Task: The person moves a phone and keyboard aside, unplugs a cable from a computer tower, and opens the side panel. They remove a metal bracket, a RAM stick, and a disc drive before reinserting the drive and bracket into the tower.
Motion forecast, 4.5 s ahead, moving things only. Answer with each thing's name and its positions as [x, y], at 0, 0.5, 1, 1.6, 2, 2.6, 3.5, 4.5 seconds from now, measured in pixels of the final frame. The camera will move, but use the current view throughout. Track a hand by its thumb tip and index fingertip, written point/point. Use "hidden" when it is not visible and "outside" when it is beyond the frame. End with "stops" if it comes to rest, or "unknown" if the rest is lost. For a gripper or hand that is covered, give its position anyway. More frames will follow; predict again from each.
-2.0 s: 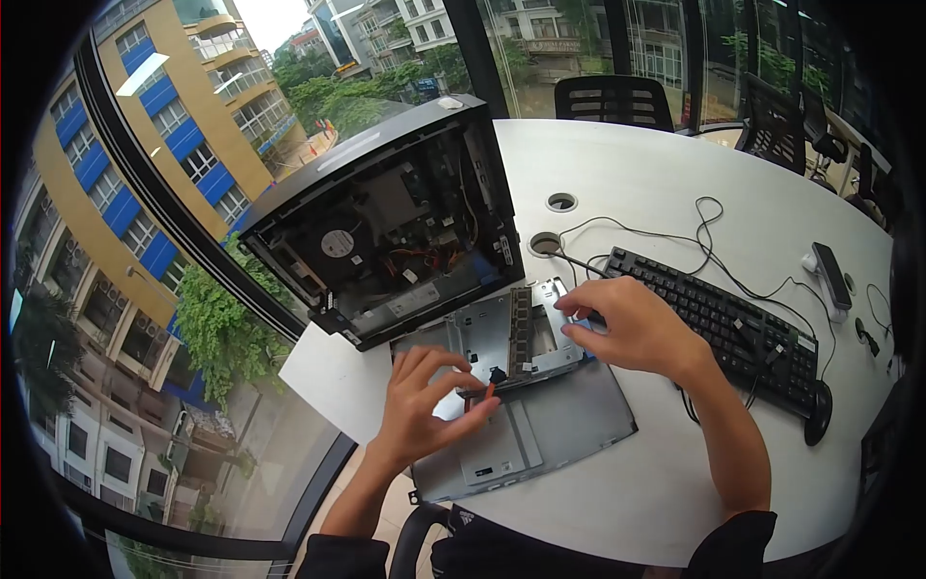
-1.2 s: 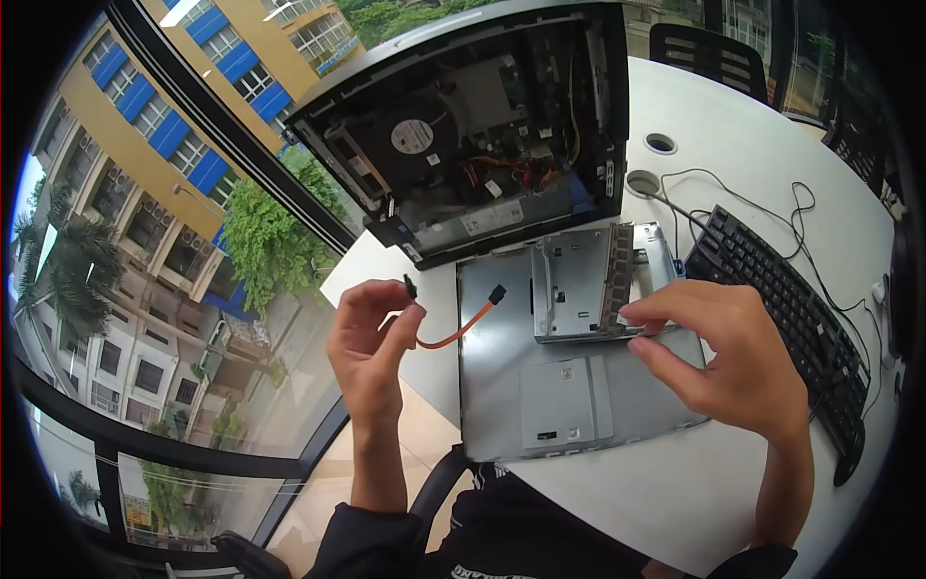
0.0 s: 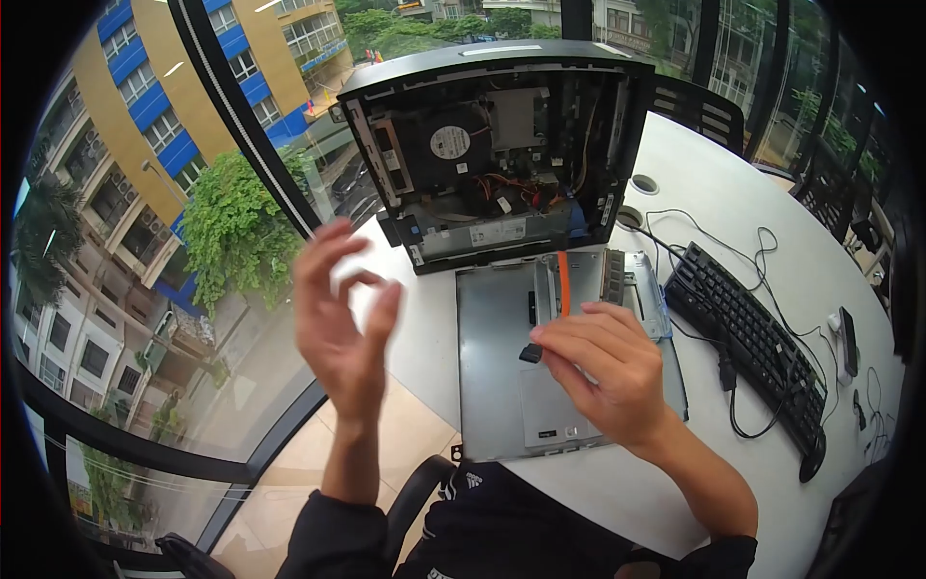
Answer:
orange SATA cable: [564, 282] [532, 283] hidden hidden hidden hidden hidden [455, 183]
black computer tower: [495, 156] [494, 158] [503, 149] [506, 157] [505, 158] [505, 160] [495, 174] [484, 181]
left hand: [392, 284]/[353, 234] [391, 106]/[371, 69] [405, 88]/[398, 78] [404, 87]/[393, 79] [401, 77]/[388, 73] [396, 74]/[374, 77] [395, 73]/[403, 72] [384, 53]/[394, 53]
right hand: [544, 351]/[546, 338] [540, 296]/[542, 284] [468, 189]/[477, 191] [451, 167]/[461, 174] [449, 170]/[456, 176] [434, 169]/[447, 178] [432, 171]/[436, 180] [457, 187]/[461, 180]

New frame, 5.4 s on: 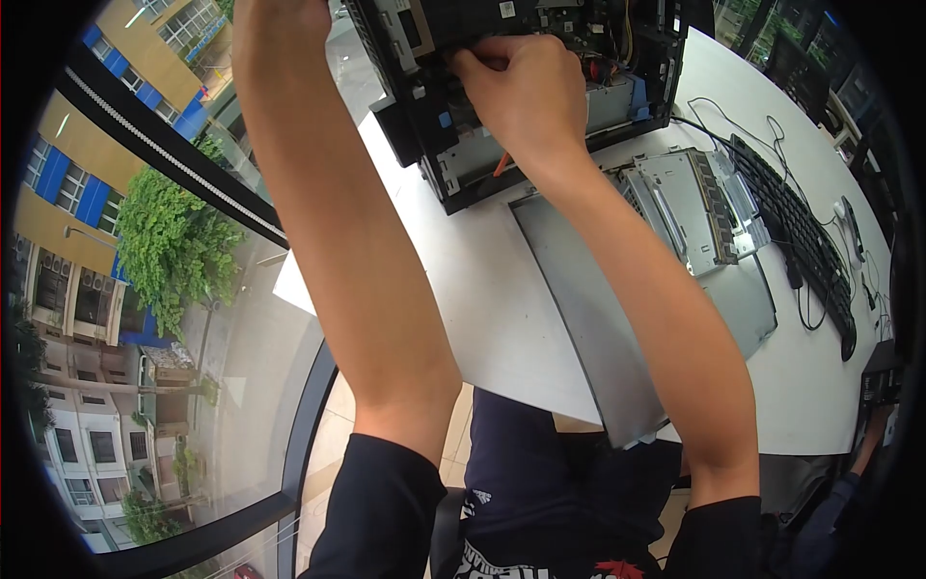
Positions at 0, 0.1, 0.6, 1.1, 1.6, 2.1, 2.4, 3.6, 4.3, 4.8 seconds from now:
orange SATA cable: [502, 164] [501, 160] [483, 146] [495, 95] [492, 50] [482, 71] [468, 66] [466, 61] [464, 60] [484, 66]
black computer tower: [521, 65] [520, 67] [516, 67] [512, 61] [506, 57] [506, 66] [504, 69] [507, 62] [510, 47] [511, 41]
right hand: [461, 56]/[464, 59] [461, 54]/[464, 58] [437, 52]/[458, 54] [500, 108]/[495, 79] [490, 123]/[501, 107] [456, 62]/[467, 72] [446, 57]/[455, 73] [446, 54]/[456, 66] [437, 55]/[448, 57] [452, 59]/[460, 53]

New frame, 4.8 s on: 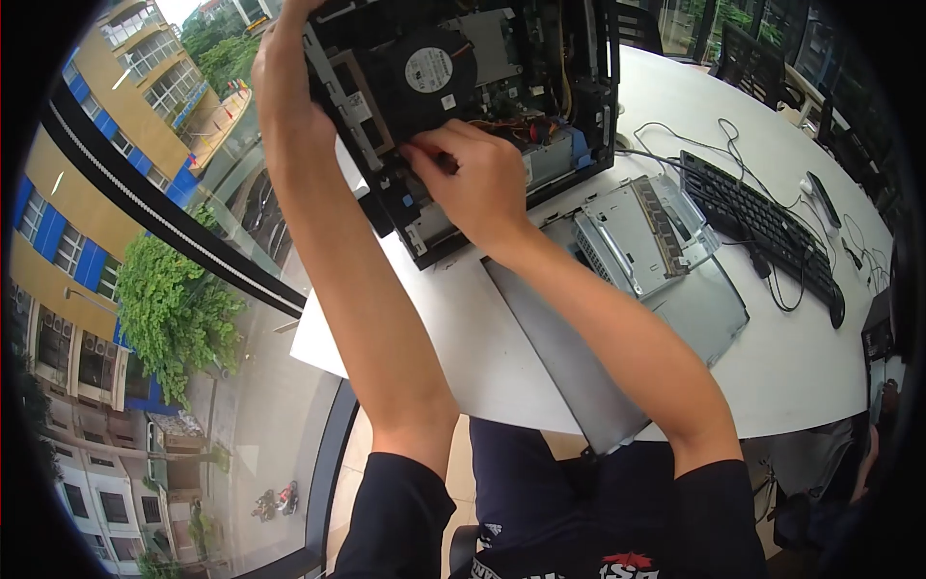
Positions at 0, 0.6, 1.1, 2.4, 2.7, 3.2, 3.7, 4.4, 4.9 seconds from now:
RAM stick: [658, 226] [658, 226] [652, 215] [708, 177] [666, 159] [641, 155] [636, 174] [594, 104] [559, 51]
black computer tower: [466, 113] [468, 98] [478, 95] stops
left hand: outside outside [289, 1]/outside [712, 180]/[692, 175] [669, 175]/[663, 180] [641, 157]/[635, 142] [648, 160]/[628, 135] [582, 117]/[567, 92] outside
right hand: [413, 151]/[419, 144] [669, 186]/[670, 186] [669, 232]/[685, 233] [743, 175]/[749, 158] [716, 156]/[703, 114] [690, 136]/[662, 151] [676, 177]/[652, 172] [623, 106]/[618, 98] [578, 45]/[575, 41]

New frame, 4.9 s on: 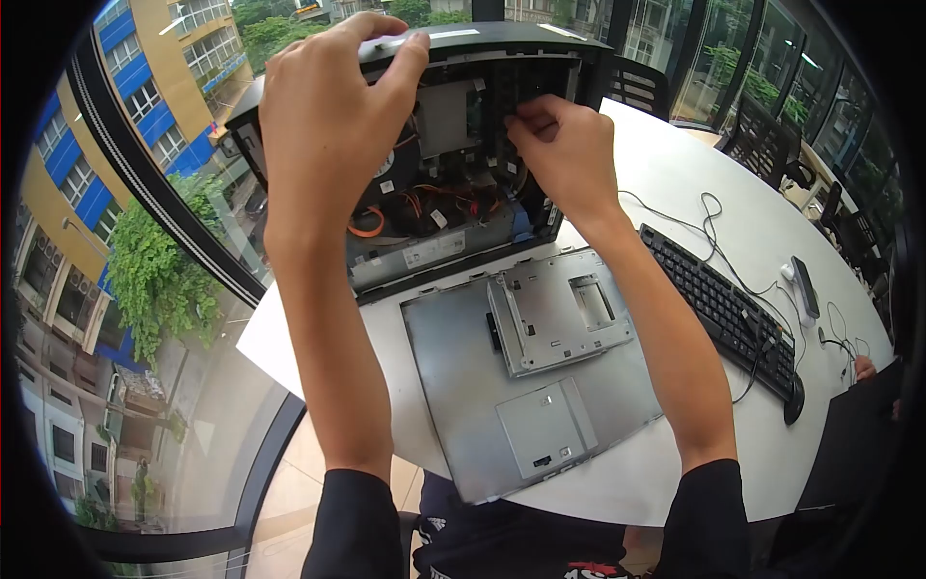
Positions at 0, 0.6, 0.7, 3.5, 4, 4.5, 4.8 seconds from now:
left hand: [428, 37]/[398, 26] [438, 61]/[405, 49] [438, 56]/[407, 47] unknown

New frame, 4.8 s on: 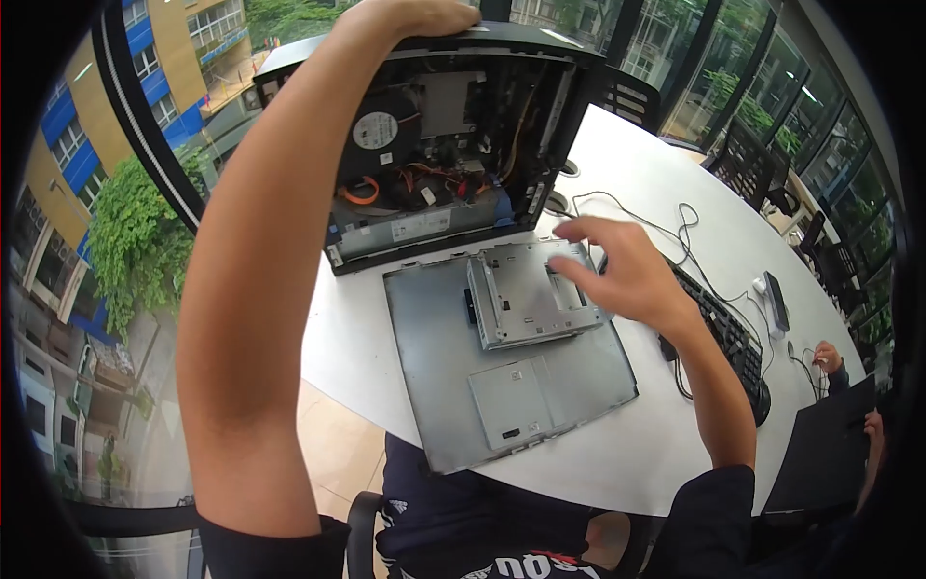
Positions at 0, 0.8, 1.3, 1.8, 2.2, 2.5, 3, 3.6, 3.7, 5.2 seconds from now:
metal drive bracket: [535, 294] [535, 294] [529, 295] [571, 227] [558, 202] [559, 230] [538, 278] [526, 279] [521, 272] [516, 118]
left hand: [466, 21]/[439, 23] [488, 17]/[443, 37] [482, 15]/[436, 39] stops
right hand: [561, 257]/[565, 232] [584, 247]/[584, 235] [535, 279]/[542, 265] [637, 244]/[626, 225] [634, 225]/[604, 201] [591, 241]/[591, 207] [539, 325]/[537, 285] [528, 318]/[533, 284] [527, 296]/[535, 262] [541, 111]/[545, 105]

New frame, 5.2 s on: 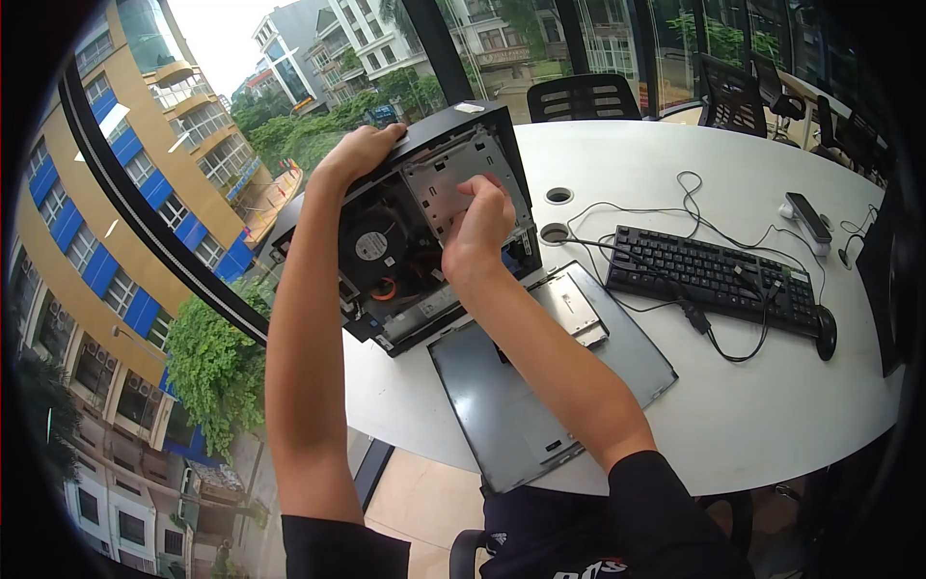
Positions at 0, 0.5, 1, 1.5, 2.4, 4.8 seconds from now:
black computer tower: [409, 232] [409, 229] [409, 228] [409, 229] [413, 232] [424, 250]
left hand: [402, 125]/[389, 148] [401, 125]/[389, 145] [401, 125]/[389, 146] [430, 123]/[401, 139] [460, 175]/[416, 123] [461, 171]/[433, 146]
right hand: [467, 184]/[478, 172] [461, 180]/[473, 173] [458, 178]/[475, 171] [443, 183]/[473, 176] [517, 241]/[536, 165] [490, 237]/[509, 193]

